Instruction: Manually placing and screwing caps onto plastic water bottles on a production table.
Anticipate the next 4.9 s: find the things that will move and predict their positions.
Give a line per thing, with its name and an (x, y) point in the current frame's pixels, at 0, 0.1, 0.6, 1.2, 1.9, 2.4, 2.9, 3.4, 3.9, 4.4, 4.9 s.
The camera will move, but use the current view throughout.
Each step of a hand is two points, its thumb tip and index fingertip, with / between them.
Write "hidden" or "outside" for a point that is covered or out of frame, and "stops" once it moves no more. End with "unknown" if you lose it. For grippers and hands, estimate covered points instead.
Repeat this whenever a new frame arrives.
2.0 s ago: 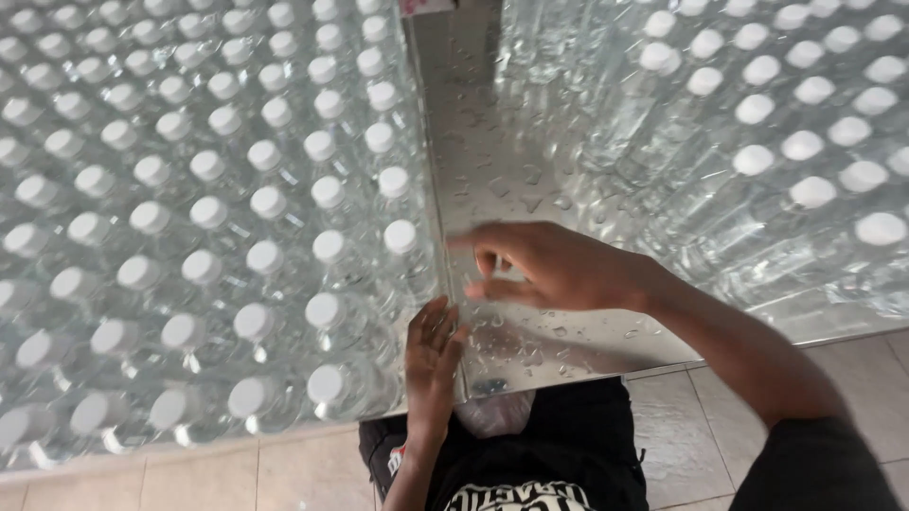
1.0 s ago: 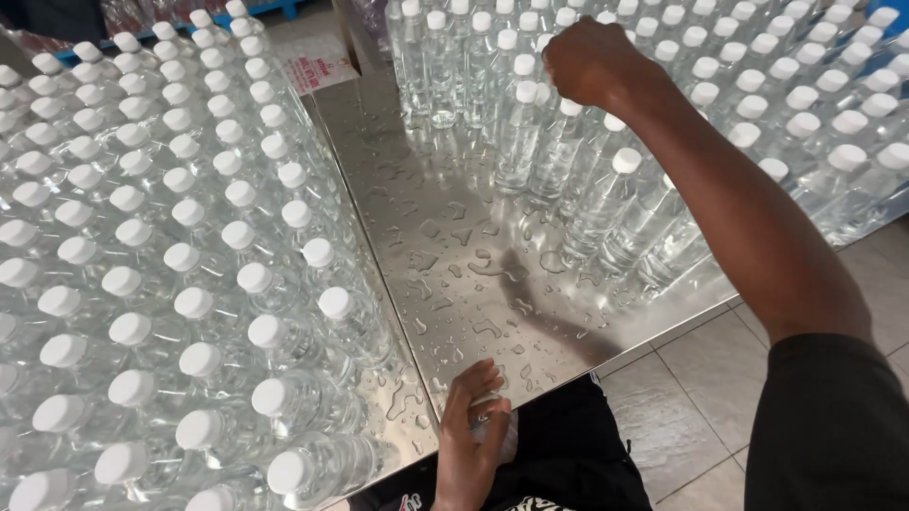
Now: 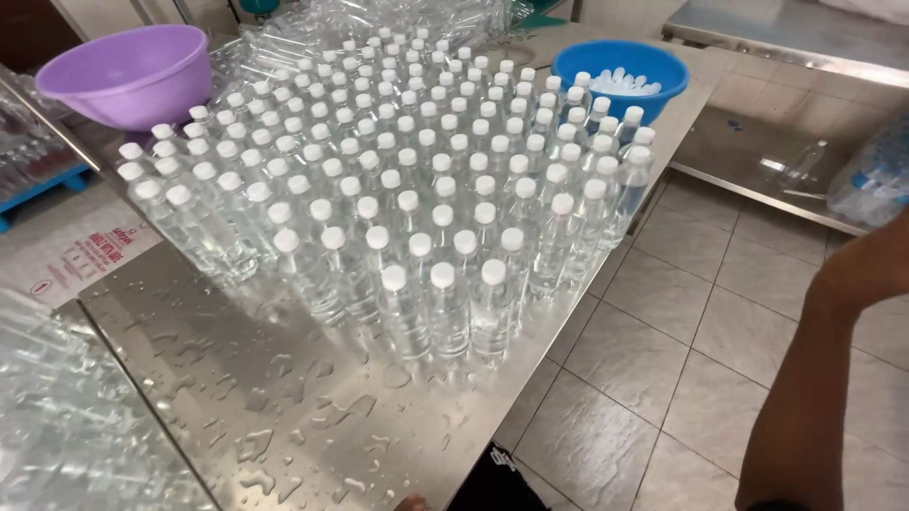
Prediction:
clear water bottle with white cap: (406, 321) (406, 321) (406, 321) (406, 321) (376, 417) (355, 481) (358, 472) (364, 470) (384, 506) (399, 504) outside

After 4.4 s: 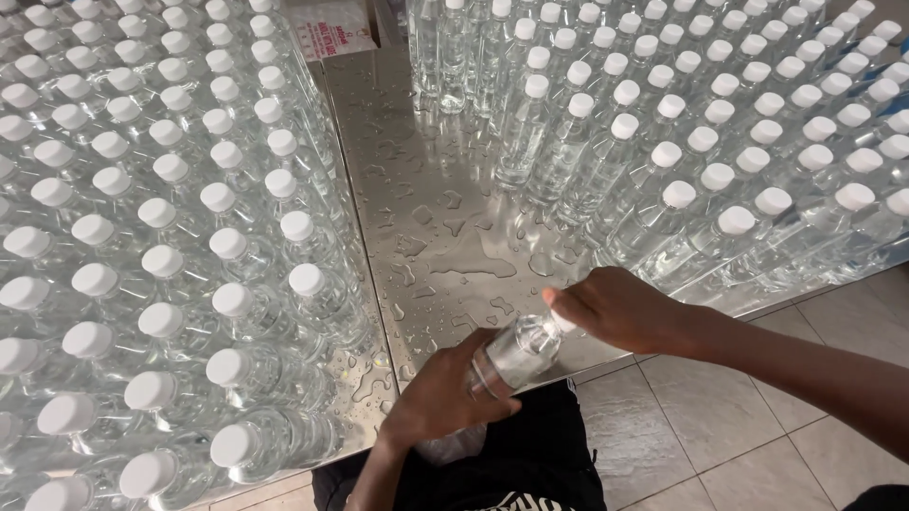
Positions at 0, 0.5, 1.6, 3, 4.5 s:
clear water bottle with white cap: (508, 362) (498, 363) (521, 373) (519, 354) (336, 367)
left hand: (513, 409)/(511, 336) (507, 412)/(492, 333) (504, 426)/(520, 355) (508, 392)/(504, 338) (403, 414)/(395, 392)
right hand: (551, 300)/(594, 319) (568, 327)/(544, 303) (580, 324)/(573, 297) (568, 285)/(582, 310) (413, 337)/(383, 296)

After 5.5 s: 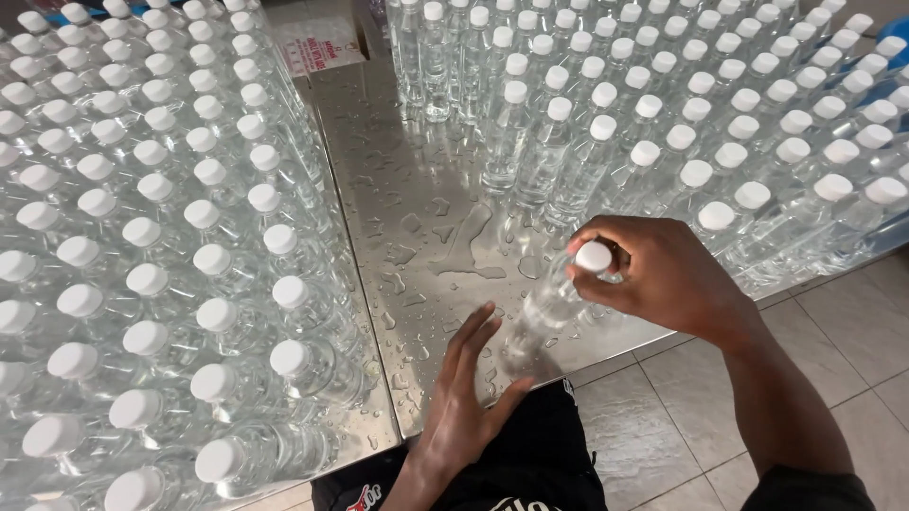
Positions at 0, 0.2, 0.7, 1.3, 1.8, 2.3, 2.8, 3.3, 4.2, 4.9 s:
clear water bottle with white cap: (554, 308) (522, 341) (479, 331) (483, 329) (490, 340) (498, 385) (485, 357) (498, 365) (498, 418) (515, 380)
left hand: (532, 383)/(498, 317) (551, 384)/(512, 291) (496, 319)/(503, 314) (498, 310)/(503, 311) (521, 369)/(496, 309) (509, 427)/(519, 359) (500, 388)/(481, 325) (503, 404)/(490, 334) (466, 459)/(532, 416) (503, 428)/(505, 354)
right hand: (570, 276)/(574, 257) (539, 279)/(527, 269) (549, 268)/(543, 248) (551, 272)/(545, 262) (543, 289)/(514, 251) (542, 336)/(552, 318) (548, 319)/(512, 281) (523, 297)/(579, 310) (551, 379)/(532, 334) (542, 295)/(579, 308)

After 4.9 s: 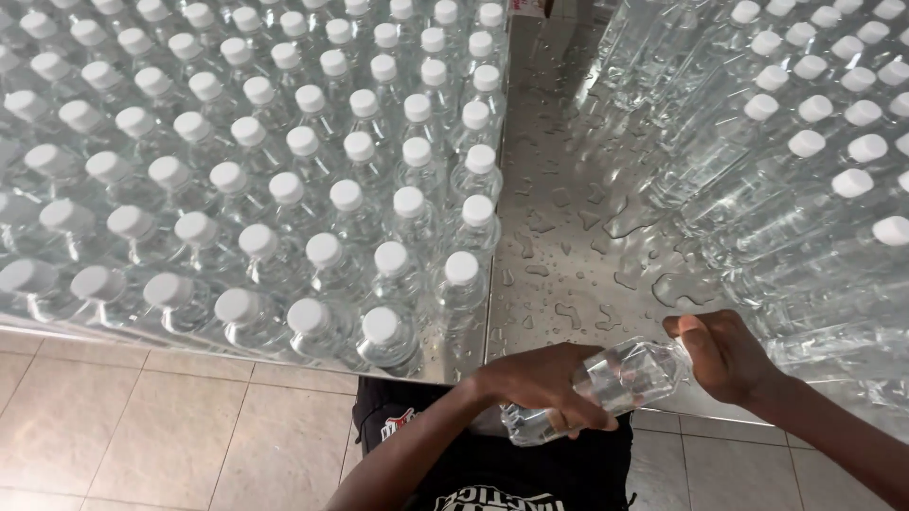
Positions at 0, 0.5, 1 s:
clear water bottle with white cap: (604, 387) (598, 372) (478, 404)
left hand: (610, 426)/(620, 360) (571, 388)/(594, 330) (487, 425)/(430, 405)
right hand: (685, 322)/(715, 352) (660, 311)/(665, 350) (487, 395)/(493, 364)

